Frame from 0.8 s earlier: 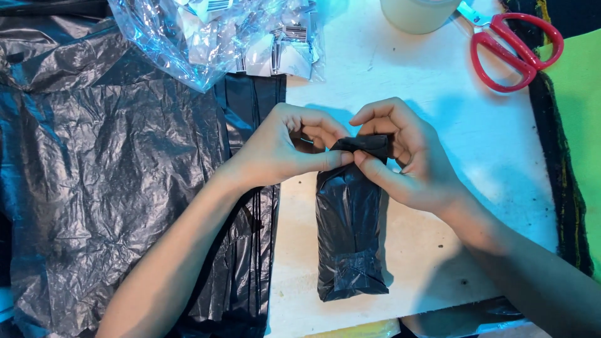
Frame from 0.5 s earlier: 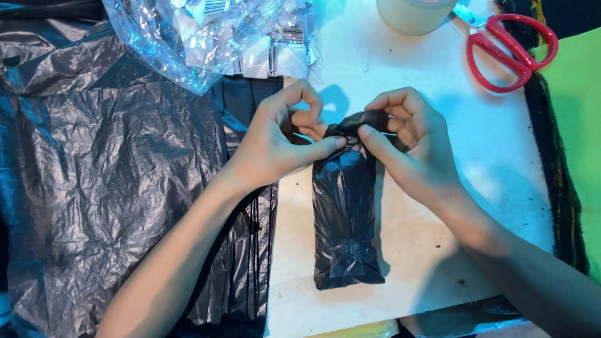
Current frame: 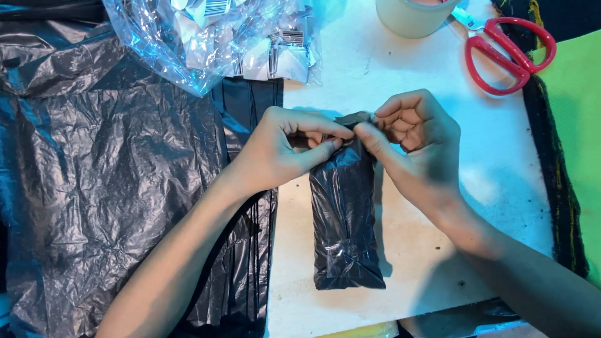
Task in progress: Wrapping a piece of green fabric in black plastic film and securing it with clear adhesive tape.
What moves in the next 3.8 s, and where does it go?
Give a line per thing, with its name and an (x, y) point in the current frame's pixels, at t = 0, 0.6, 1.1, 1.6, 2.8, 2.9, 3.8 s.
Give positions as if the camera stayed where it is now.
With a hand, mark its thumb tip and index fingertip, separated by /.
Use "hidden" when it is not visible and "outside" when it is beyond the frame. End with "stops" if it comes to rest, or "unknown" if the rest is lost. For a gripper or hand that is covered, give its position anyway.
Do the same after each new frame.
black plastic-wrapped package: (346, 207) (343, 207) (342, 209) (350, 226) (339, 189) (346, 181) (370, 150)
left hand: (337, 144)/(353, 137) (333, 137)/(338, 126) (334, 136)/(317, 119) (360, 157)/(345, 130) (337, 126)/(342, 114) (325, 114)/(335, 105) (350, 149)/(349, 84)
right hand: (360, 131)/(380, 114) (349, 146)/(342, 137) (360, 143)/(347, 135) (361, 173)/(352, 170) (348, 157)/(348, 128) (337, 184)/(356, 123) (400, 143)/(399, 85)

